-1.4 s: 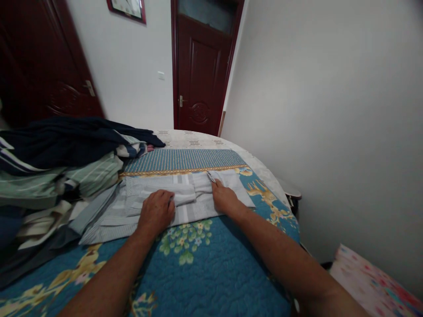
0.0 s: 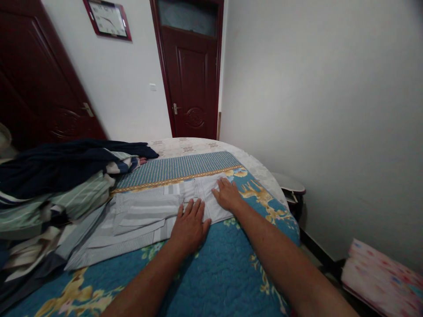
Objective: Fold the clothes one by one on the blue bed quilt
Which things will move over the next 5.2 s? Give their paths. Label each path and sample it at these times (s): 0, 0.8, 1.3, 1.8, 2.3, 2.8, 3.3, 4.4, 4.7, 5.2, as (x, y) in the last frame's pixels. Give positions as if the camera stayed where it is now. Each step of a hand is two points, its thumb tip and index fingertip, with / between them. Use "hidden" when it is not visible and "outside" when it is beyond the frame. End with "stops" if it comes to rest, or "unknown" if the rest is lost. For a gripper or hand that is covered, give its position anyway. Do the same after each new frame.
light grey striped shirt: (162, 209) (177, 213) (168, 213) (162, 215) (164, 217) (158, 214) (161, 213) (170, 213) (169, 213) (145, 220)
left hand: (209, 220)/(206, 204) (212, 222)/(206, 205) (211, 221)/(205, 205) (210, 221)/(206, 204) (210, 222)/(205, 204) (210, 221)/(205, 204) (200, 239)/(205, 227) (125, 222)/(131, 217) stops
right hand: (212, 190)/(216, 181) (218, 181)/(222, 172) (224, 196)/(225, 186) (233, 209)/(233, 197) (232, 209)/(233, 196) (223, 204)/(225, 191) (224, 203)/(226, 191) unknown

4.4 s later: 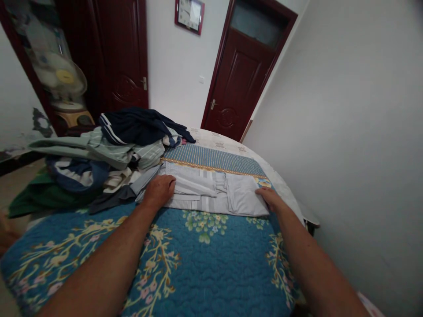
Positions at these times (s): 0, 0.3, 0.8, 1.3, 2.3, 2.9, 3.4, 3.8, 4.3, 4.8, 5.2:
light grey striped shirt: (205, 190) (205, 190) (189, 188) (186, 187) (189, 188) (188, 187) stops
left hand: (174, 183)/(175, 181) (174, 182)/(175, 181) (174, 182)/(176, 182) (192, 190)/(192, 181) (198, 182)/(199, 174) (197, 186)/(205, 176) (195, 195)/(193, 184) (193, 196)/(194, 188) (196, 193)/(201, 185) (202, 204)/(197, 187) (201, 204)/(195, 186)

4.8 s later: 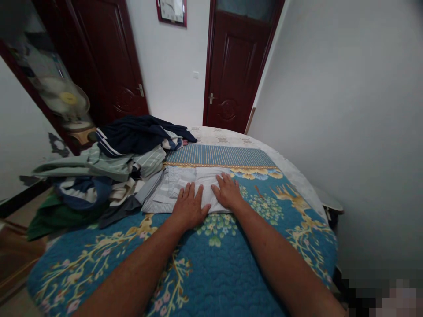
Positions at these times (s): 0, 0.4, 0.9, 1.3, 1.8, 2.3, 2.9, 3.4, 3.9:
left hand: (209, 205)/(202, 188) (208, 205)/(200, 187) (209, 205)/(200, 187) (208, 193)/(205, 180) (208, 179)/(202, 170) (197, 198)/(198, 185) (193, 207)/(196, 202) (174, 195)/(175, 197) (156, 187)/(159, 189)
right hand: (213, 186)/(217, 176) (214, 172)/(220, 167) (220, 187)/(223, 177) (221, 201)/(225, 187) (221, 201)/(226, 186) (221, 201)/(226, 186) (227, 197)/(231, 185) (227, 187)/(229, 191) (225, 183)/(225, 184)

